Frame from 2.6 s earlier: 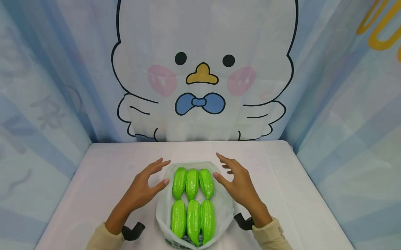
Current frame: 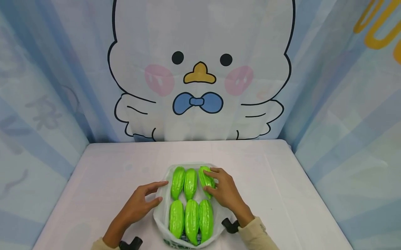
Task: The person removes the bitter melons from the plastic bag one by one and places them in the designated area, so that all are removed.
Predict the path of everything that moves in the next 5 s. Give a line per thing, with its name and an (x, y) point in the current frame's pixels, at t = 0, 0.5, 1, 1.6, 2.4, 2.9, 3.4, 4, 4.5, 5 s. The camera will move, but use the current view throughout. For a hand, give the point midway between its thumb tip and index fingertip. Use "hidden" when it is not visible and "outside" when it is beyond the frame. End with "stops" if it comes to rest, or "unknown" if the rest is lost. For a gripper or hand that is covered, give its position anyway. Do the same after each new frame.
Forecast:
green bitter melon: (207, 181) (212, 178) (222, 172) (232, 173) (236, 179) stops
right hand: (205, 178) (211, 175) (222, 169) (232, 169) (236, 175) (236, 174) (233, 169) (220, 169) (204, 174) (194, 177)

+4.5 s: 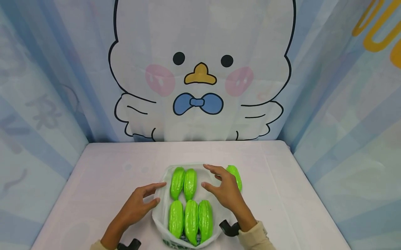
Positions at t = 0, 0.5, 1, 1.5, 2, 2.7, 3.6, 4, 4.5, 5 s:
green bitter melon: (190, 183) (190, 183) (190, 183) (189, 183) (190, 182) (191, 183) (199, 181) (205, 177) (215, 172) (227, 168)
right hand: (204, 175) (194, 177) (188, 180) (187, 182) (187, 181) (189, 181) (199, 179) (206, 177) (216, 172) (228, 167)

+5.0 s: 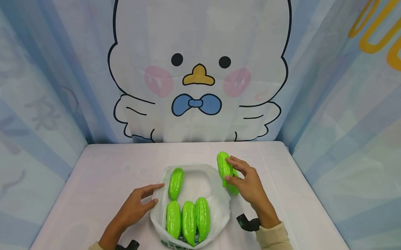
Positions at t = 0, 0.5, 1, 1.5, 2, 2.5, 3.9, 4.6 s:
green bitter melon: (225, 168) (237, 165) (247, 167) (251, 170) (251, 177) (249, 179) stops
right hand: (226, 167) (239, 165) (249, 166) (254, 169) (253, 176) (252, 178) (240, 166) (214, 166)

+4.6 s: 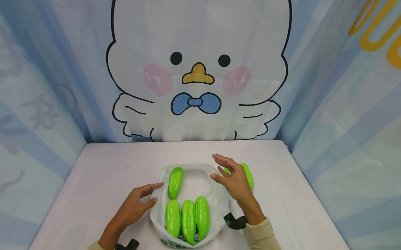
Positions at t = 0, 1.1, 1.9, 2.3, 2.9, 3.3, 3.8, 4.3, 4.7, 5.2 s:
green bitter melon: (175, 182) (175, 182) (176, 182) (181, 180) (183, 181) (185, 179) (193, 173) (204, 167) (213, 165) (223, 162)
right hand: (213, 165) (181, 176) (175, 179) (177, 179) (179, 181) (182, 179) (191, 173) (203, 167) (211, 164) (222, 161)

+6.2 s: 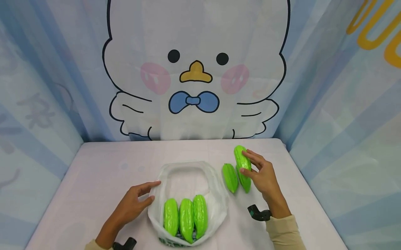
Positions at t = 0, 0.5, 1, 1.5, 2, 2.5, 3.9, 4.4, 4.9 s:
green bitter melon: (242, 161) (252, 164) (259, 167) (260, 172) (260, 175) stops
right hand: (242, 160) (252, 162) (259, 165) (260, 170) (260, 173) (261, 173) (238, 179) (224, 190) (210, 202)

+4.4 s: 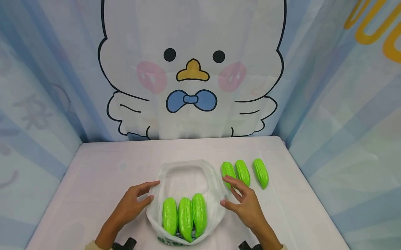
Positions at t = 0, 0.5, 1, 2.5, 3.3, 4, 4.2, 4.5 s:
green bitter melon: (199, 213) (199, 213) (199, 213) (213, 202) (237, 201) (241, 206) stops
right hand: (222, 188) (208, 201) (199, 209) (211, 199) (236, 197) (240, 202) stops

